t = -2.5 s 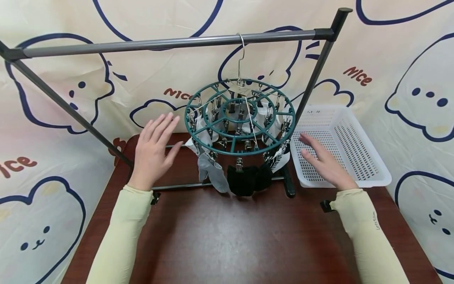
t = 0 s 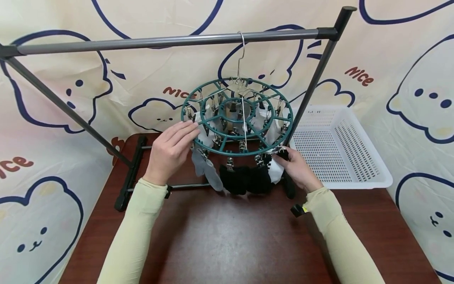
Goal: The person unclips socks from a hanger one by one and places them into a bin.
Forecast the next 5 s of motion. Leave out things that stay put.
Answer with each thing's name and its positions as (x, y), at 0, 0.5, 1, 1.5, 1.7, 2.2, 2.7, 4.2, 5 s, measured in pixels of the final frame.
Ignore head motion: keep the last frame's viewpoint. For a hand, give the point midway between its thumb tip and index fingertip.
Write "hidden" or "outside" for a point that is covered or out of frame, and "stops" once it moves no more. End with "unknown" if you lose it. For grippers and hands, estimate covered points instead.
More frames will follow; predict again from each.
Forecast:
black and white checkered sock: (275, 168) (266, 173) (267, 177) (264, 181) (263, 181) (261, 183) (260, 183) (261, 186) (274, 185)
left hand: (193, 134) (228, 170) (258, 169) (258, 159) (258, 159) (260, 159) (259, 159) (258, 160) (254, 158)
right hand: (267, 155) (261, 160) (259, 160) (255, 163) (255, 164) (253, 166) (252, 167) (255, 171) (269, 172)

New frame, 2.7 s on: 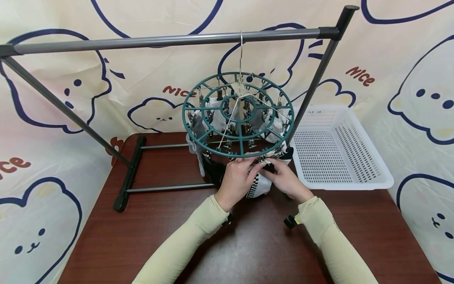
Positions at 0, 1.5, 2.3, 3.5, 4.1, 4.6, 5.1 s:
black and white checkered sock: (260, 184) (262, 187) (275, 186) (328, 131) (336, 120) (341, 118) (334, 119)
left hand: (259, 160) (258, 161) (255, 158) (251, 158) stops
right hand: (252, 167) (255, 172) (269, 173) (333, 116) (340, 107) (348, 108) (339, 112)

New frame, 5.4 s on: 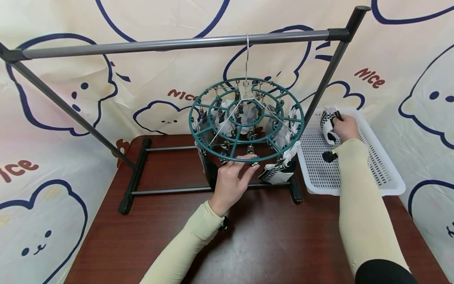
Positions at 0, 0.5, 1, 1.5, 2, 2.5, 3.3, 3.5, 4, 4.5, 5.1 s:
black and white checkered sock: (329, 126) (319, 133) (310, 138) (311, 140) (317, 136) (318, 136) (319, 142) stops
black and white checkered sock: (278, 173) (278, 173) (278, 173) (278, 173) (278, 173) (278, 173) (278, 173) (278, 173) (278, 173) (278, 173) (252, 186)
left hand: (253, 162) (253, 161) (253, 161) (252, 161) (252, 161) (251, 161) (248, 161) (245, 160) (239, 160) (235, 159) (233, 158)
right hand: (329, 119) (312, 128) (302, 131) (294, 137) (297, 143) (298, 146) (302, 125) (304, 129) (291, 167) (274, 180) (249, 185)

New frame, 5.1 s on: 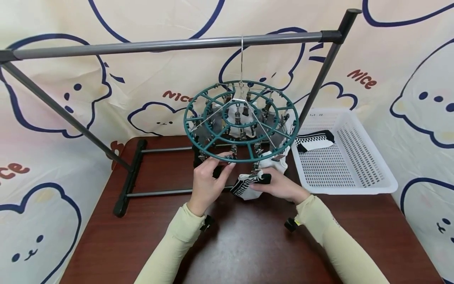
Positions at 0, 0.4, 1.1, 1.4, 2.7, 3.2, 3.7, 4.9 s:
black and white checkered sock: (249, 186) (246, 189) (249, 193) (250, 194) (251, 195) (252, 194) (253, 194) (256, 197)
left hand: (229, 159) (227, 159) (221, 163) (230, 173) (248, 170) stops

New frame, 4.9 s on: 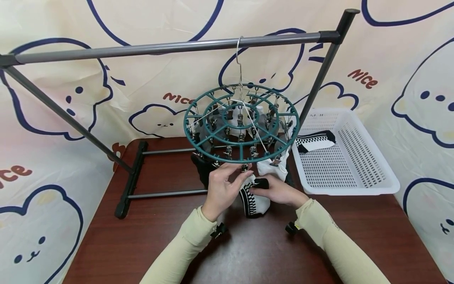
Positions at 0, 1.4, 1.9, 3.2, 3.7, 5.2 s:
black and white checkered sock: (255, 198) (268, 196) (302, 168) hidden (345, 119) (341, 122)
left hand: (246, 168) (239, 165) (238, 164) (235, 164) (235, 164) (231, 165)
right hand: (246, 192) (261, 193) (297, 159) unknown

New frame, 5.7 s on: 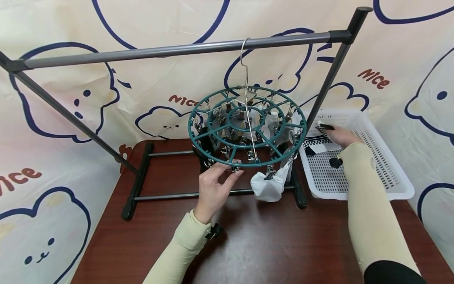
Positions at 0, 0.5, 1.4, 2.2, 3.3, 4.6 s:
black and white checkered sock: (323, 131) (315, 138) (316, 143) (315, 145) (315, 146) (323, 143)
right hand: (322, 124) (311, 131) (298, 139) (300, 143) (300, 142) (287, 169)

